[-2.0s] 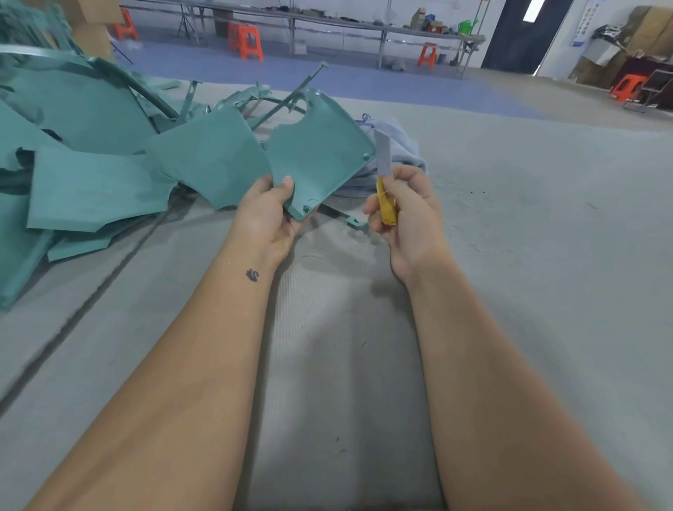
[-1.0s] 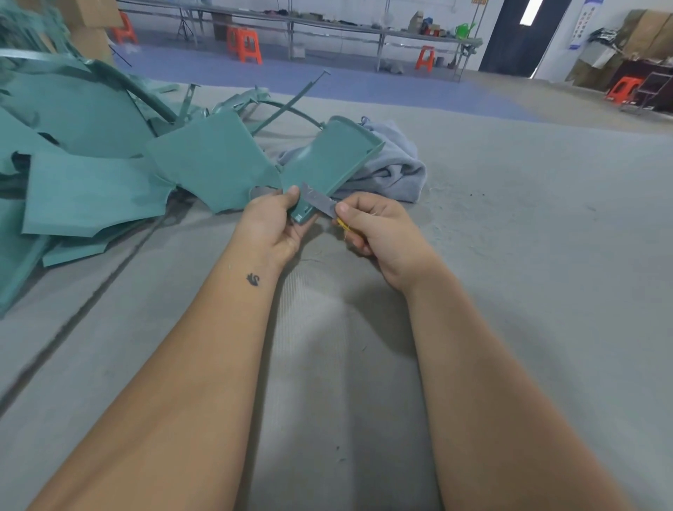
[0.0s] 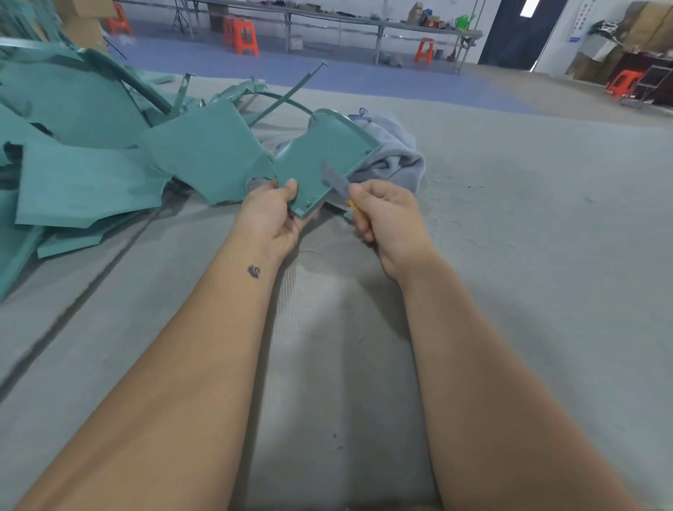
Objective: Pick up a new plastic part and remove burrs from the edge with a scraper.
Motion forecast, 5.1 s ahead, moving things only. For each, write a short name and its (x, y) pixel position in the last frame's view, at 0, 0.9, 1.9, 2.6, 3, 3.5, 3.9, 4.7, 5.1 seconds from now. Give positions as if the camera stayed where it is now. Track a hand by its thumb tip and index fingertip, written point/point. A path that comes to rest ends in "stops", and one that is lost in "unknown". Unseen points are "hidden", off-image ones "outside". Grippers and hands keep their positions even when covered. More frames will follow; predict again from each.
teal plastic part with long curved arm: (324, 158) (331, 156) (322, 136) (330, 154) (326, 153) (324, 153) (323, 154) (326, 160) (322, 153)
yellow-handled scraper: (348, 197) (350, 194) (388, 176) (388, 168) (343, 181) (416, 172) (370, 163) (341, 202) (370, 208)
left hand: (295, 184)/(302, 173) (301, 186)/(305, 180) (295, 165)/(296, 146) (300, 182)/(301, 179) (297, 182)/(300, 176) (297, 181)/(304, 178) (300, 184)/(304, 181) (298, 185)/(304, 167) (301, 181)/(301, 163)
right hand: (350, 189)/(348, 207) (353, 184)/(347, 195) (391, 168)/(384, 178) (388, 161)/(380, 175) (346, 185)/(345, 197) (415, 167)/(409, 176) (370, 166)/(364, 174) (338, 198)/(336, 213) (407, 207)/(410, 222)

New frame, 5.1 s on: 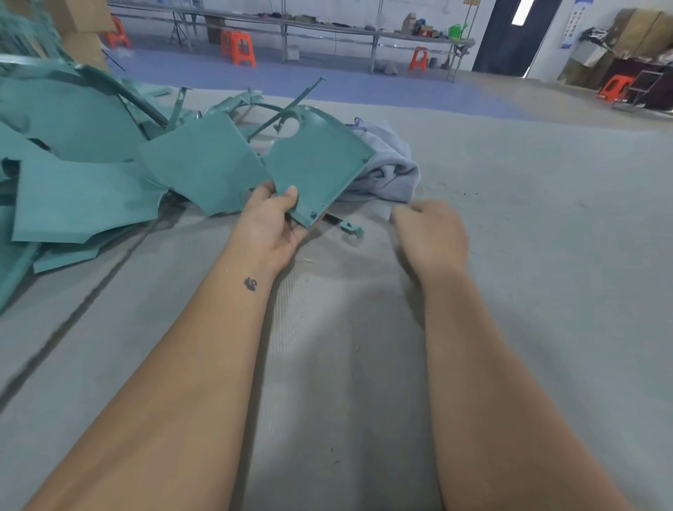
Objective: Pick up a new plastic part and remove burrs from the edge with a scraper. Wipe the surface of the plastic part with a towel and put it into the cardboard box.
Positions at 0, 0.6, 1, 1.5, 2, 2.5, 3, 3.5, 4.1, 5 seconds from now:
teal plastic part with long curved arm: (318, 163) (359, 154) (337, 205) (310, 197) (308, 202) (276, 226) (304, 213) (286, 229) (281, 187) (317, 239)
yellow-handled scraper: (377, 221) (449, 231) stops
blue-gray towel: (383, 163) (383, 163) (383, 163) (366, 151) (383, 127) (347, 174) (376, 180) (362, 178) (363, 186) (361, 161)
left hand: (297, 191)/(296, 173) (364, 210)/(364, 180) (311, 170)/(314, 167) (271, 184)/(254, 169) (270, 181)/(261, 174) (249, 172)/(296, 176) (265, 177)/(273, 177) (263, 179)/(279, 183) (254, 183)/(256, 182) (297, 192)/(310, 182)
right hand: (402, 216)/(405, 230) (344, 171)/(337, 172) (360, 199)/(356, 195) (379, 184)/(372, 182) (365, 96)/(373, 70) (275, 211)/(263, 175) (338, 197)/(336, 193) (290, 208)/(267, 184) (284, 231)/(267, 225) (361, 165)/(345, 148)

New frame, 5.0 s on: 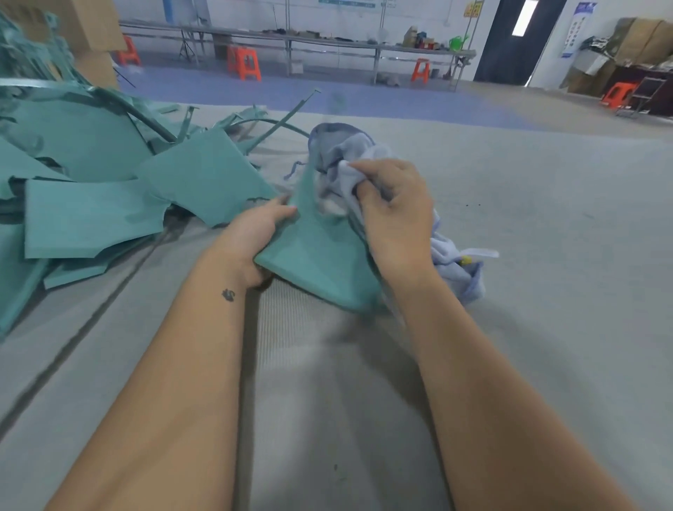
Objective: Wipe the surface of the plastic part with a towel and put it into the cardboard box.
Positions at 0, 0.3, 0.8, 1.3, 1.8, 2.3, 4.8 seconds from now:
teal plastic part with long curved arm: (321, 253) (312, 279) (321, 262) (330, 269) (319, 265) (323, 261) hidden
blue-gray towel: (363, 179) (378, 208) (394, 207) (387, 190) (384, 202) (393, 203) (368, 179)
left hand: (301, 207)/(313, 197) (273, 172)/(335, 204) (313, 232)/(340, 205) (292, 200)/(333, 193) (314, 190)/(347, 205) (314, 213)/(346, 217) unknown
right hand: (363, 181)/(347, 165) (288, 230)/(285, 224) (325, 191)/(327, 209) (454, 157)/(442, 168) (319, 206)/(305, 196) (325, 208)/(319, 213) (329, 199)/(332, 211)

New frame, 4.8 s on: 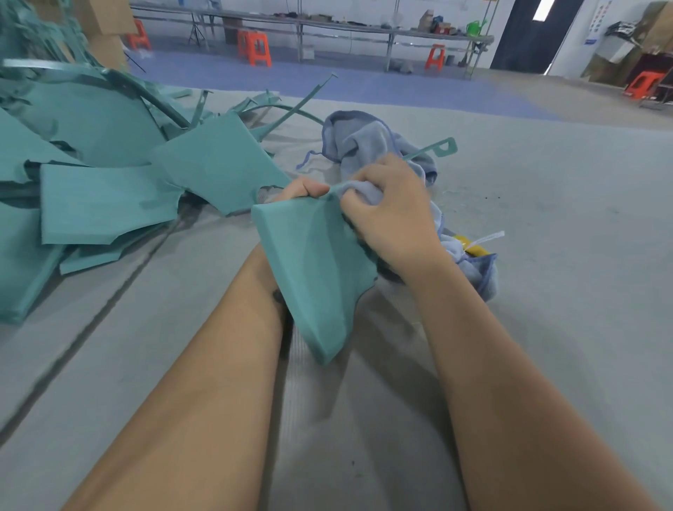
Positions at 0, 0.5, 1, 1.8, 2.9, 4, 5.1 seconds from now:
teal plastic part with long curved arm: hidden hidden (312, 238) (309, 211) (311, 217) (321, 221) (331, 197)
blue-gray towel: (389, 169) (393, 182) (370, 187) (389, 199) (386, 195) (402, 191) (406, 205)
right hand: (347, 189)/(349, 201) (412, 159)/(408, 169) (384, 146)/(389, 161) (309, 247)/(303, 244) (311, 257)/(301, 252) (355, 212)/(354, 212) (407, 173)/(408, 183)

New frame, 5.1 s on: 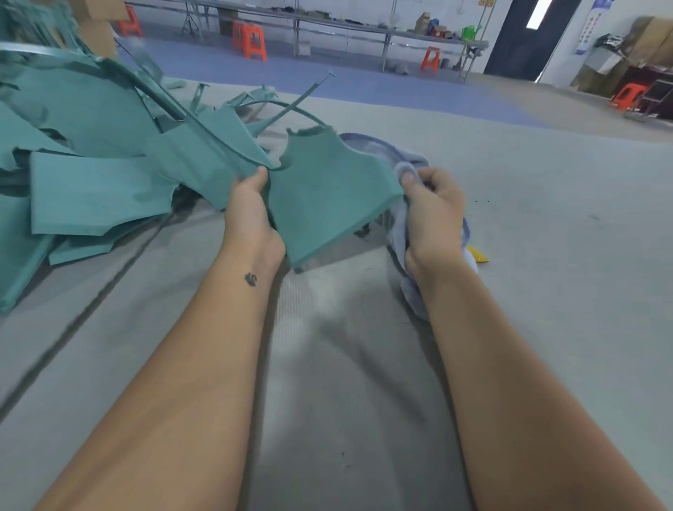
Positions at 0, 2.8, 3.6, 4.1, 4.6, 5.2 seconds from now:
teal plastic part with long curved arm: (326, 195) (338, 215) (370, 194) outside outside outside
blue-gray towel: (400, 205) (371, 228) (385, 230) stops
left hand: (271, 170)/(272, 161) (344, 140)/(339, 171) (325, 168)/(275, 151) outside outside outside
right hand: (402, 174)/(402, 184) (366, 159)/(357, 187) (384, 191)/(380, 183) outside outside outside

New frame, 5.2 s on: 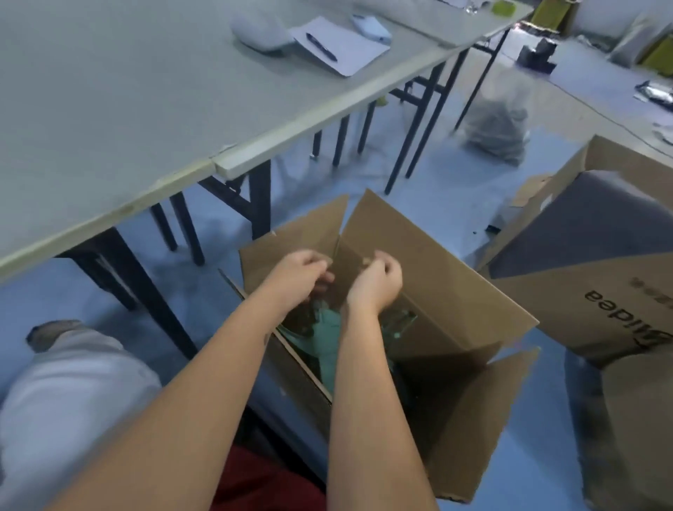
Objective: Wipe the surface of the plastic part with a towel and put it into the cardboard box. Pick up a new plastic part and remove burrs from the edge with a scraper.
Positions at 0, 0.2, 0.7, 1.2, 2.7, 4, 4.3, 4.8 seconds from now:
left hand: (323, 261)/(335, 265) (225, 130)/(253, 130) outside outside outside outside outside outside
right hand: (375, 266)/(374, 253) (246, 120)/(229, 103) outside outside outside outside outside outside

